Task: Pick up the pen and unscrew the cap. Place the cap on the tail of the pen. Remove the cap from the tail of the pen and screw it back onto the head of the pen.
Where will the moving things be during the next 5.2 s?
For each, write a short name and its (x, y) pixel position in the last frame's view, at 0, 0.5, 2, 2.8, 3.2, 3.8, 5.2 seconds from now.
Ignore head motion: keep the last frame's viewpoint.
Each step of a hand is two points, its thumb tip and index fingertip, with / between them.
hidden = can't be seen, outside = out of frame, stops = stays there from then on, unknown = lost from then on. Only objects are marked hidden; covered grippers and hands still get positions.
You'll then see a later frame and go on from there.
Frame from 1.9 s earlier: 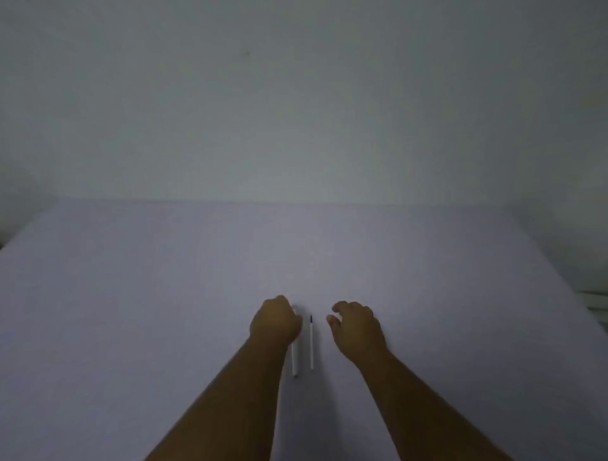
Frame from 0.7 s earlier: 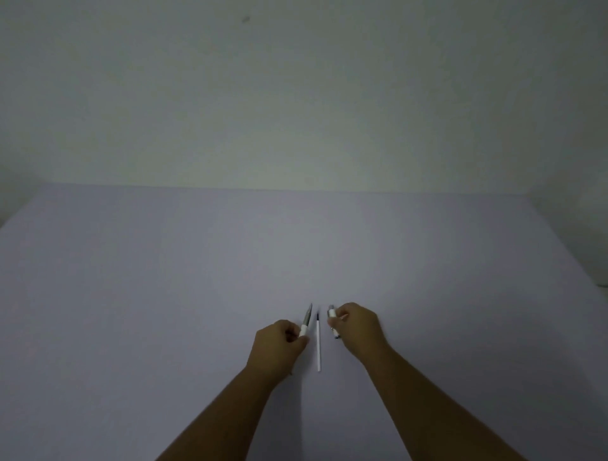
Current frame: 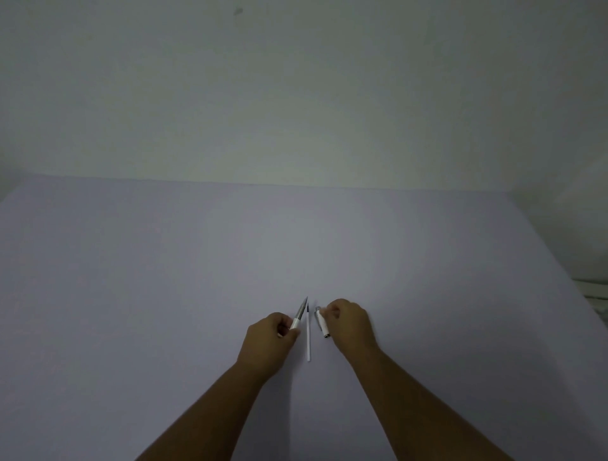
white pen barrel: (295, 325) (301, 312) (309, 312) (306, 315) (306, 315) (308, 316) (312, 322)
silver pen tip section: (301, 309) (312, 297) (320, 303) (322, 304) (320, 305) (331, 284) (341, 329)
left hand: (295, 324)/(292, 326) (300, 310)/(299, 314) (309, 305)/(306, 305) (307, 310)/(304, 309) (305, 309)/(302, 309) (312, 312)/(316, 298) (316, 319)/(319, 308)
right hand: (322, 305)/(328, 316) (306, 293)/(304, 302) (317, 288)/(321, 284) (315, 298)/(313, 295) (315, 295)/(312, 291) (325, 280)/(328, 273) (327, 296)/(324, 297)

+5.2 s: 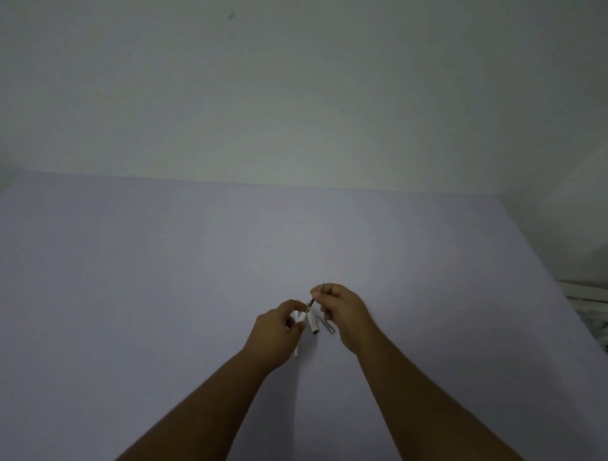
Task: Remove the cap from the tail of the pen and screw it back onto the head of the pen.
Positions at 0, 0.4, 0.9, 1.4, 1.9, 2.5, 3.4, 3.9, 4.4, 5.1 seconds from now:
white pen barrel: (299, 318) (285, 324) (281, 327) (264, 326) (264, 331) (283, 333) (292, 321) (287, 323) (296, 328) (304, 331)
silver pen tip section: (327, 325) (327, 325) (327, 325) (327, 325) (327, 325) (327, 325) (327, 325) (324, 299) (322, 292) (317, 317)
white pen refill: (296, 346) (296, 346) (296, 346) (296, 346) (286, 317) (302, 306) (301, 304) (295, 306) (306, 315) hidden
clear refill with dark ink: (311, 304) (347, 325) (343, 329) stops
left hand: (302, 315)/(307, 304) (286, 322)/(284, 313) (281, 325)/(280, 317) (265, 324)/(260, 318) (265, 330)/(261, 323) (285, 331)/(283, 325) (296, 323)/(299, 310) (291, 325)/(295, 309) (301, 329)/(304, 313) (308, 336)/(304, 332)
right hand: (314, 293)/(311, 294) (341, 307)/(343, 312) (336, 315)/(343, 313) (294, 321)/(296, 319) (293, 322)/(294, 320) (303, 304)/(304, 302) (329, 300)/(328, 304) (326, 299)/(328, 303) (323, 285)/(323, 284) (312, 309)/(310, 307)

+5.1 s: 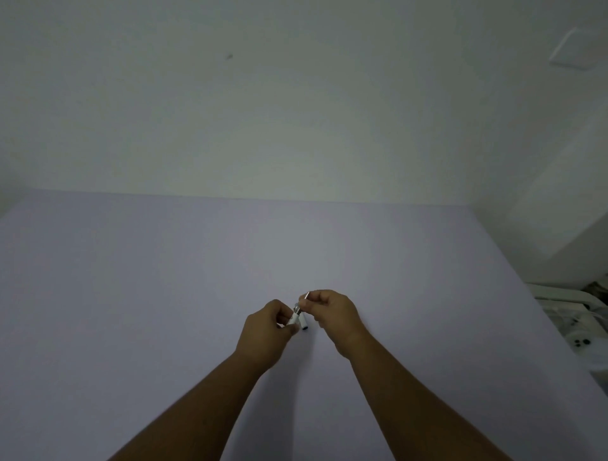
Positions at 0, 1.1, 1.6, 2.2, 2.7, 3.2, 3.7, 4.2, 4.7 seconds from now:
white pen barrel: (293, 319) (296, 314) (297, 314) (305, 313) (307, 310) (305, 310) (302, 307) (298, 311) (272, 324)
silver pen tip section: (302, 303) (306, 305) (309, 303) (315, 304) (321, 298) (319, 299) (316, 295) (311, 298) (276, 293)
left hand: (296, 324)/(293, 320) (301, 317)/(297, 313) (301, 318)/(299, 313) (308, 316)/(305, 311) (311, 315)/(308, 310) (308, 314)/(306, 309) (305, 310)/(301, 306) (302, 315)/(297, 310) (283, 313)/(282, 313)
right hand: (300, 300)/(297, 298) (299, 292)/(304, 303) (301, 294)/(303, 300) (306, 287)/(316, 302) (310, 289)/(313, 299) (306, 288)/(314, 304) (307, 291)/(306, 296) (301, 295)/(303, 303) (305, 300)/(306, 311)

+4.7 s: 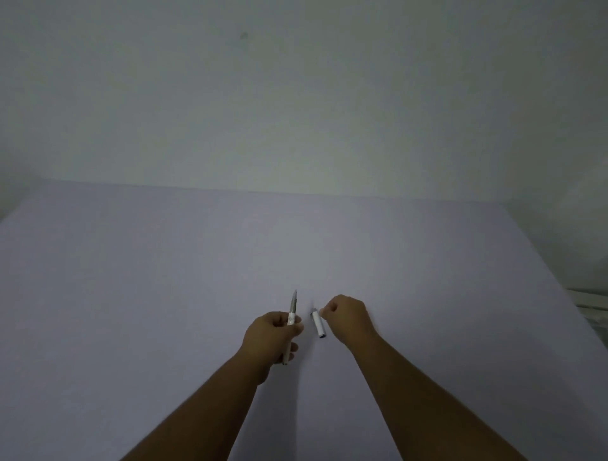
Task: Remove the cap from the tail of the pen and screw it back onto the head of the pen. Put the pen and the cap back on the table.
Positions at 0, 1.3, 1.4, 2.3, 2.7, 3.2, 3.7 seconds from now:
white pen barrel: (289, 335) (299, 352) (299, 354) (298, 347) (302, 351) stops
white pen cap with clip: (318, 324) (311, 305) (312, 308) (304, 312) stops
clear refill with dark ink: hidden hidden hidden (348, 331) (329, 328) (322, 334) (322, 334)
left hand: (301, 324)/(300, 322) (309, 337)/(310, 335) (309, 340)/(311, 338) (305, 336)/(301, 331) stops
right hand: (324, 307)/(325, 319) (309, 301)/(308, 306) (309, 305)/(309, 310) (352, 327)/(354, 337) (334, 334)/(335, 338) (321, 336)/(322, 339) (318, 334)/(321, 339)

